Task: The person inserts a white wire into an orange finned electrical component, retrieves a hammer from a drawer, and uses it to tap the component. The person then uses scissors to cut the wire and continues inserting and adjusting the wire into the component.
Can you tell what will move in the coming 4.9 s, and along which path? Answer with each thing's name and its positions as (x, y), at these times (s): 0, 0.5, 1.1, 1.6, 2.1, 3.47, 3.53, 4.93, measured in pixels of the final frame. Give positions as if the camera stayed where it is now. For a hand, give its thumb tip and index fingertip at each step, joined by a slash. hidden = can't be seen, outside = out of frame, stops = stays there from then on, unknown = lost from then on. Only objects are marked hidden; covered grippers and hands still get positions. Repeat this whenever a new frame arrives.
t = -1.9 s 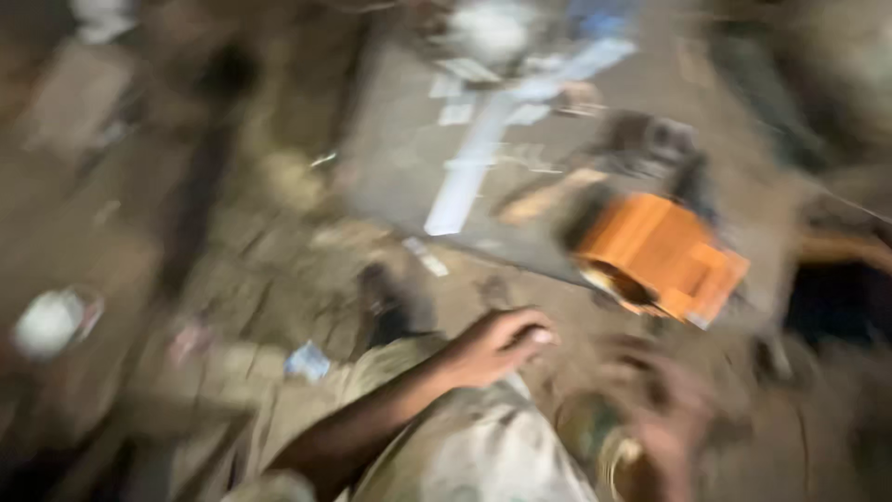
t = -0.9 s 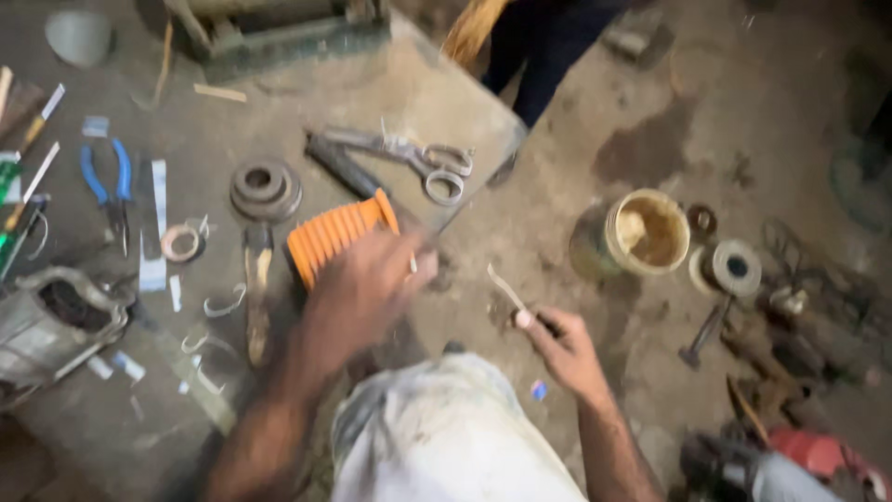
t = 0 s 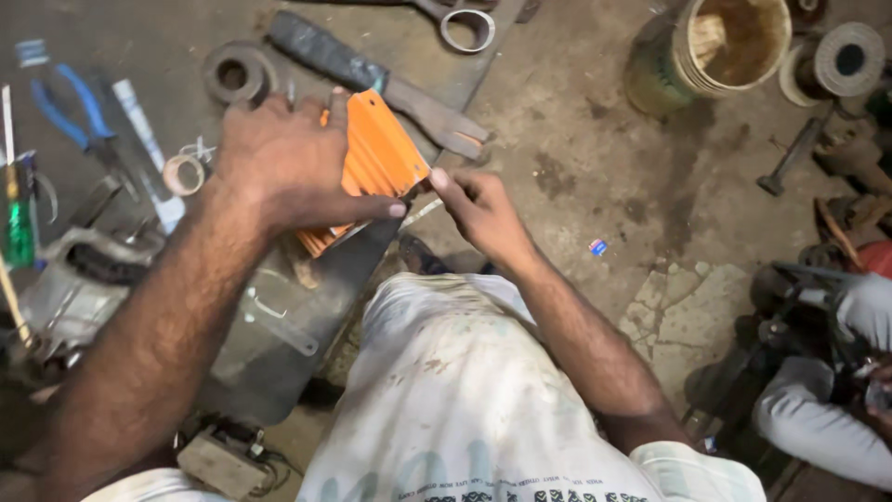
orange finned motor housing: (360, 165) (352, 143) (347, 192) stops
white wire: hidden hidden hidden (506, 194) (514, 214) (438, 252) (434, 250) (466, 246)
left hand: (391, 217)/(335, 127) (383, 212)/(302, 116) (365, 261)/(289, 185) outside/(463, 460) outside unknown
right hand: (439, 181)/(431, 201) (355, 163)/(388, 173) (374, 255)/(385, 244) (534, 206)/(542, 229) (543, 221)/(543, 237) (463, 260)/(470, 269) (459, 258)/(466, 267) (495, 250)/(499, 265)

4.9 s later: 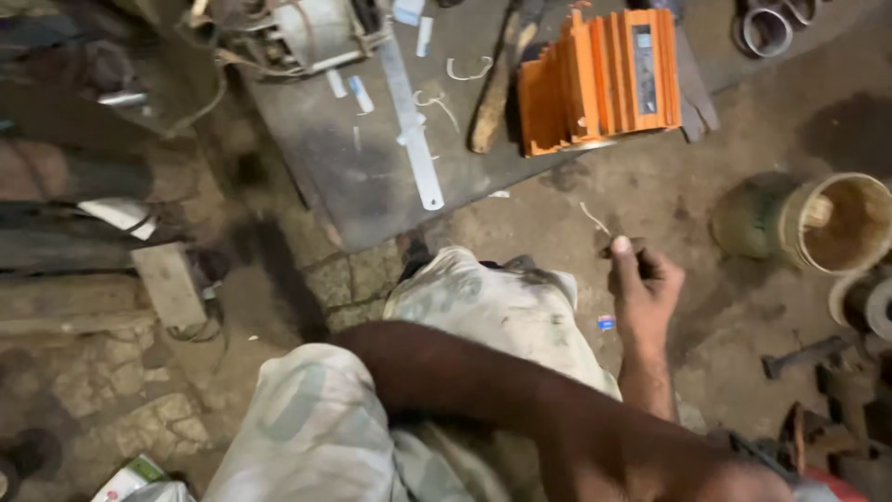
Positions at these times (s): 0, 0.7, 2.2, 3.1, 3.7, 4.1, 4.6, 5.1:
white wire: (596, 222) (597, 216) (544, 243) (524, 223) (517, 221) (512, 224) (515, 219) (508, 200)
left hand: outside outside/(610, 498) (511, 257)/(509, 250) (492, 259)/(492, 246) (481, 253)/(481, 242) (478, 255)/(478, 245) (483, 254)/(484, 242) (472, 234)/(476, 232)
right hand: (625, 240)/(613, 257) (618, 236)/(604, 252) (591, 195)/(600, 199) (562, 154)/(572, 156) (574, 163)/(579, 177) (556, 160)/(568, 166) (561, 153)/(571, 153) (559, 153)/(572, 150)

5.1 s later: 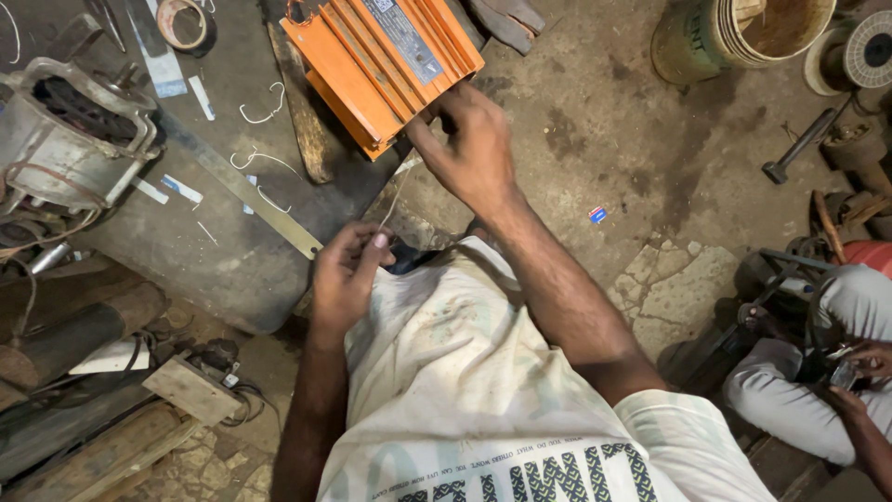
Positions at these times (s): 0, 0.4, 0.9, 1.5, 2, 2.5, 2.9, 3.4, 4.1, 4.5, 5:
white wire: (397, 192) (394, 176) (386, 188) (406, 197) (411, 197) (401, 190) (419, 196) (417, 191) (410, 186) (402, 186) (388, 176)
left hand: (384, 240)/(389, 234) (368, 240)/(373, 232) (375, 262)/(380, 253) (406, 276)/(411, 268) (405, 274)/(410, 262) (394, 262)/(397, 248) (398, 266)/(402, 253) (401, 265)/(405, 252) (387, 263)/(391, 251) (383, 259)/(386, 245) (371, 257)/(374, 239)
right hand: (414, 125)/(428, 112) (419, 158)/(433, 98) (398, 131)/(408, 148) (413, 146)/(424, 155) (415, 135)/(432, 148) (417, 125)/(434, 144) (424, 140)/(436, 152) (422, 132)/(443, 147) (439, 113)/(444, 119) (416, 157)/(424, 101) (416, 167)/(421, 100)

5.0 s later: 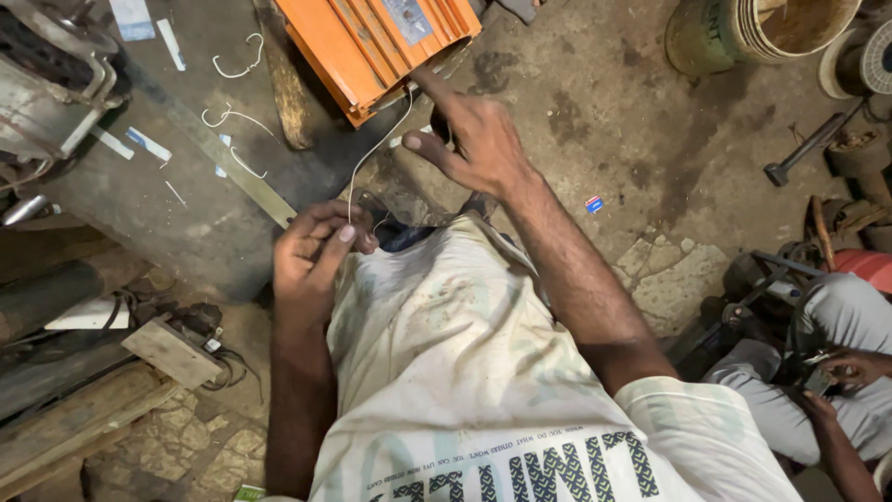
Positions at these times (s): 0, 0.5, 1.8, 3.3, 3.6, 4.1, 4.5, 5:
orange finned motor housing: (376, 45) (376, 45) (376, 45) (376, 45) (376, 45) (376, 45) (368, 37) (358, 35)
white wire: (374, 148) (363, 135) (376, 116) (369, 121) (369, 120) (393, 103) (432, 105) (431, 102)
left hand: (350, 232)/(355, 213) (340, 207)/(340, 186) (368, 173)/(360, 150) (348, 180)/(337, 163) (354, 179)/(343, 162) (384, 158)/(385, 145) (412, 117)/(395, 76) (389, 104)/(389, 61)
right hand: (404, 140)/(414, 68) (404, 136)/(414, 69) (409, 122)/(420, 60) (464, 68)/(468, 32) (463, 78)/(460, 45) (459, 118)/(453, 99) (461, 120)/(461, 116) (472, 111)/(465, 110)

